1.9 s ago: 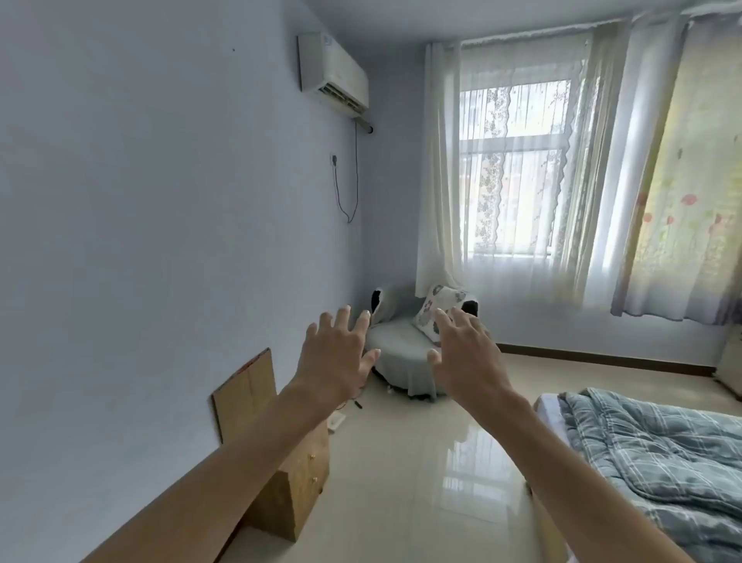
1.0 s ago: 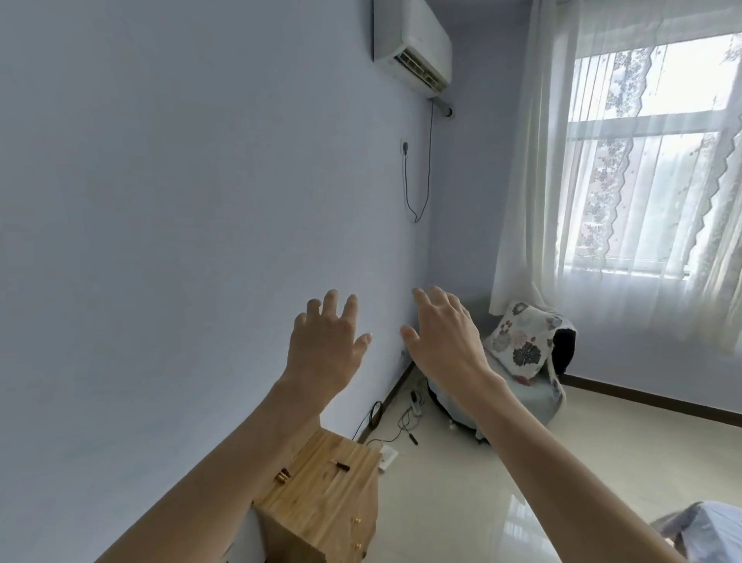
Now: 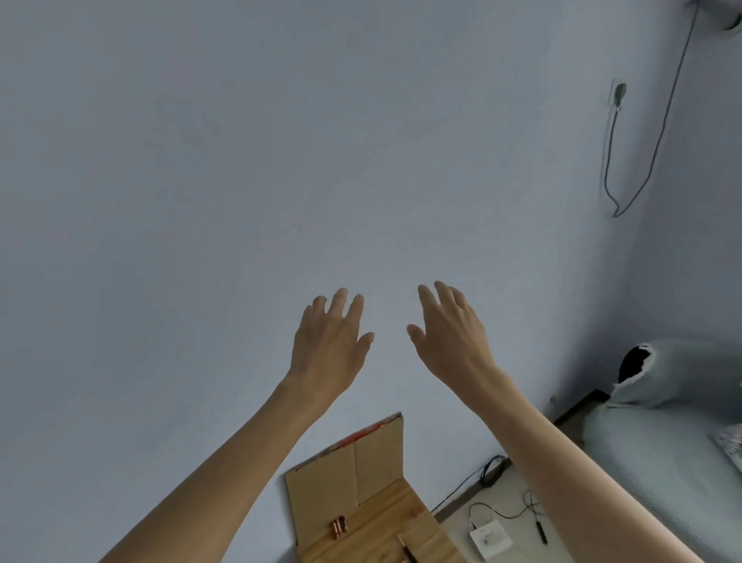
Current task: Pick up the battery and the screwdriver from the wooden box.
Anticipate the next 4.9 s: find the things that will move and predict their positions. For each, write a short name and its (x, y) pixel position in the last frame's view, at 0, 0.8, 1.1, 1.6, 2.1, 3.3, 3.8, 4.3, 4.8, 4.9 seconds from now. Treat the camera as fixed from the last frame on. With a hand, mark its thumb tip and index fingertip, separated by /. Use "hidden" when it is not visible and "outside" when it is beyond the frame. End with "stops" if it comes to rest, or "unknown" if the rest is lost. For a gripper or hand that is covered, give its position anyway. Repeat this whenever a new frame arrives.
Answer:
bunch of orange and blue batteries: (339, 527) (339, 527) (339, 527) (339, 527) (339, 528) (343, 534) (342, 531) (351, 499) (393, 437) (412, 423)
small black screwdriver: (407, 550) (407, 550) (407, 550) (407, 550) (408, 553) (406, 555) (404, 551) (396, 515) (430, 457) (449, 443)
left hand: (374, 327)/(358, 287) (348, 414)/(340, 393) (351, 474)/(340, 454) (350, 532)/(347, 508) (342, 546)/(346, 524) (352, 539)/(349, 528) (351, 537)/(348, 525) (360, 507)/(358, 495) (399, 448)/(401, 435) (416, 435)/(420, 423)
right hand: (414, 320)/(428, 284) (396, 395)/(400, 367) (406, 460)/(401, 434) (405, 545)/(398, 520) (404, 558)/(396, 532) (409, 562)/(406, 554) (406, 554)/(403, 550) (397, 520)/(396, 513) (430, 461)/(430, 453) (449, 447)/(449, 439)

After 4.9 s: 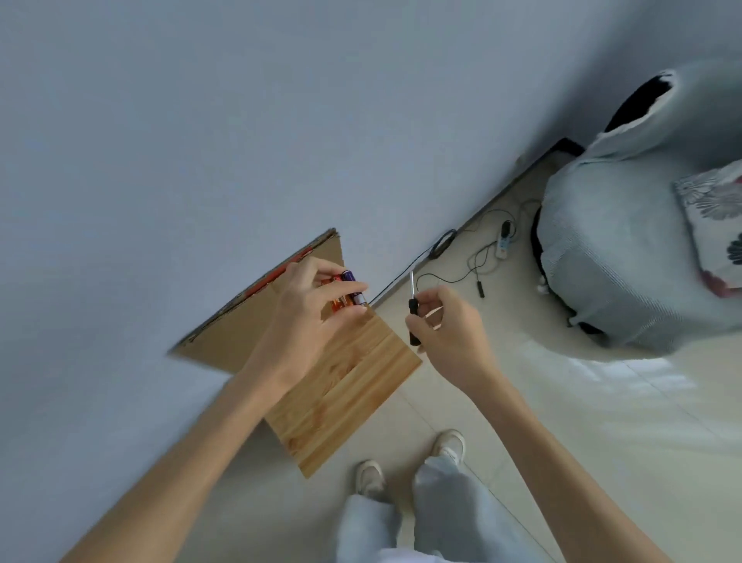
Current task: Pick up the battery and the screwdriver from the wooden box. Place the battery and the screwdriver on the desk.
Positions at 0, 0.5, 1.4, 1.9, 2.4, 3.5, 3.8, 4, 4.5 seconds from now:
bunch of orange and blue batteries: (349, 291) outside hidden hidden hidden hidden hidden hidden hidden
small black screwdriver: (414, 310) outside outside hidden hidden hidden hidden hidden hidden
left hand: (358, 312)/(363, 289) outside outside unknown
right hand: (414, 317)/(414, 304) outside unknown

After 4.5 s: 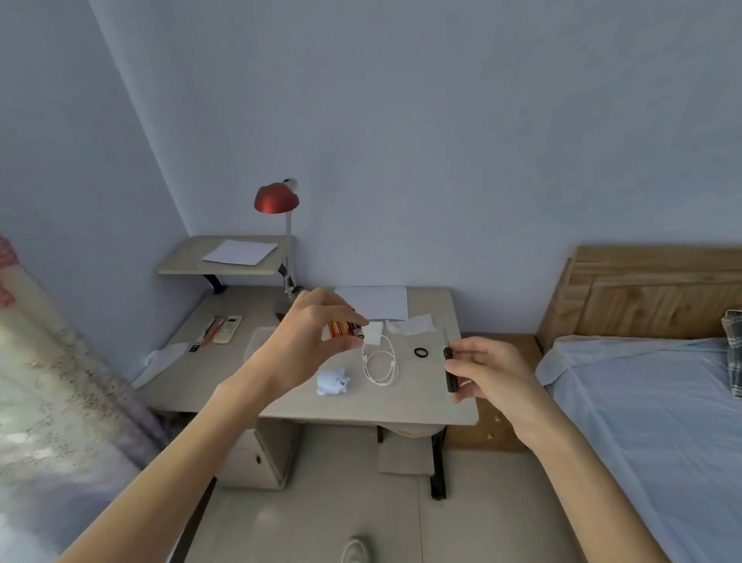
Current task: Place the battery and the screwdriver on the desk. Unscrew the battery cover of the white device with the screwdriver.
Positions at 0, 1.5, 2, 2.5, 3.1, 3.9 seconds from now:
bunch of orange and blue batteries: (344, 330) (367, 340) (367, 338) (365, 332) stops
small black screwdriver: (450, 363) (429, 379) (428, 378) (429, 373) (407, 330) (366, 366)
left hand: (358, 341)/(366, 325) (368, 346)/(373, 341) (369, 346)/(374, 339) (347, 342)/(349, 332) (333, 404)/(340, 373) (352, 400)/(347, 379)
right hand: (449, 363)/(447, 349) (427, 383)/(432, 378) (426, 384)/(432, 379) (430, 383)/(432, 379) (408, 330)/(405, 326) (367, 368)/(363, 363)

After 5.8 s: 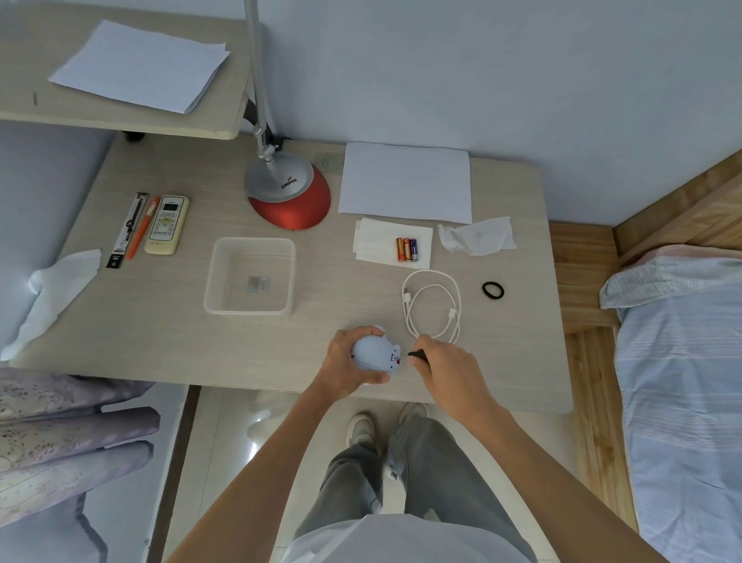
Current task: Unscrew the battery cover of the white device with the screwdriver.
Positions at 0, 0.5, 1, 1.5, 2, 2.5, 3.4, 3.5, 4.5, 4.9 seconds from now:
small black screwdriver: (416, 354) (414, 356) (414, 359) (413, 357) (414, 358) (424, 345) (493, 351) stops
right hand: (413, 354)/(421, 356) (411, 357)/(412, 355) (414, 363)/(414, 354) (410, 362)/(409, 346) (410, 360)/(414, 350) (420, 340)/(428, 353) (496, 343)/(495, 345) (494, 344)/(495, 346) (411, 350)/(421, 317) (383, 379)/(386, 338)

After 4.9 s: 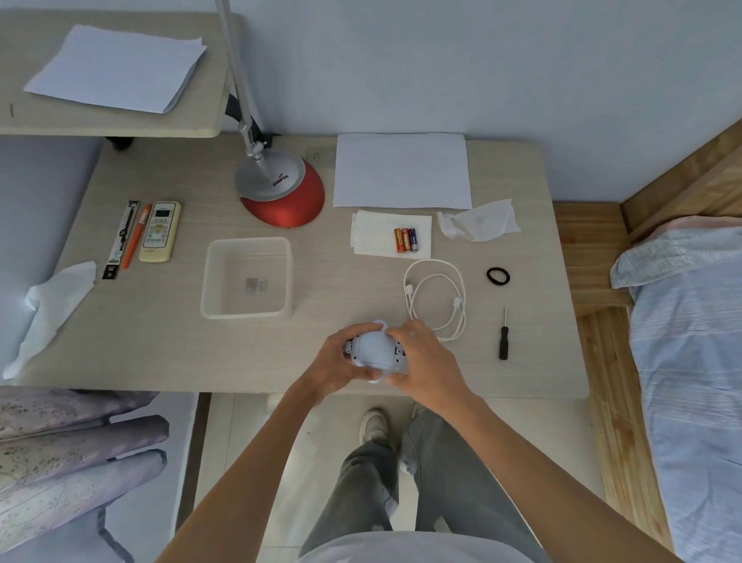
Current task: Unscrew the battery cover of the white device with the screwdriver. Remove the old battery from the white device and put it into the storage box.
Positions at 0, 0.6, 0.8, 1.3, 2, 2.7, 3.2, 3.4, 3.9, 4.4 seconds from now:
white battery cover: hidden hidden hidden hidden hidden (333, 344) (271, 350) stops
left hand: (383, 376)/(383, 327) (368, 370)/(370, 323) (352, 366)/(372, 324) (360, 376)/(396, 338) (361, 377)/(397, 345) (334, 366)/(349, 338) (249, 401)/(279, 351) (263, 383)/(281, 343) (363, 365)/(373, 337) (363, 372)/(383, 332)

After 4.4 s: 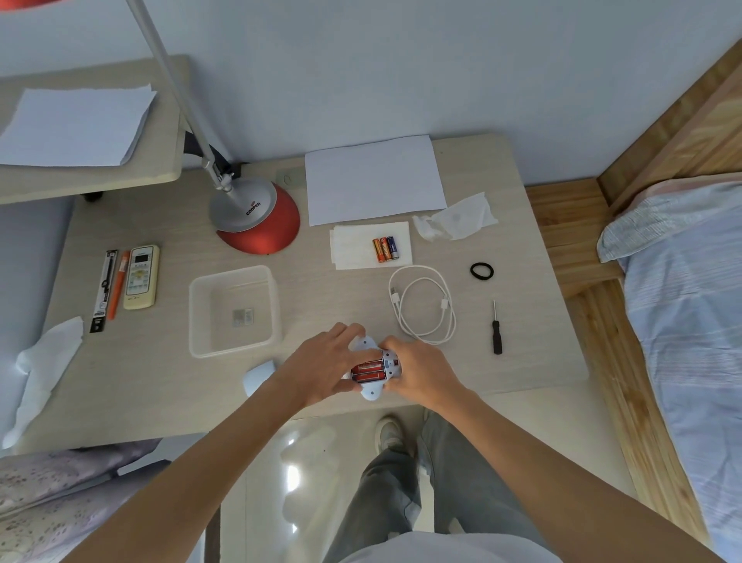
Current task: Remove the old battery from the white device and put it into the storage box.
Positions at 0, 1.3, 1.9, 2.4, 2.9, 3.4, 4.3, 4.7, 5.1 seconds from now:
single dark blue battery: hidden (368, 350) (250, 313) (244, 313) (246, 323) stops
left hand: (361, 388)/(375, 344) (366, 363)/(367, 347) (255, 309)/(251, 317) (244, 314)/(232, 326) (330, 380)/(318, 330) (361, 400)/(374, 362) (355, 387)/(385, 360) (353, 392)/(380, 359) (351, 391)/(383, 370)

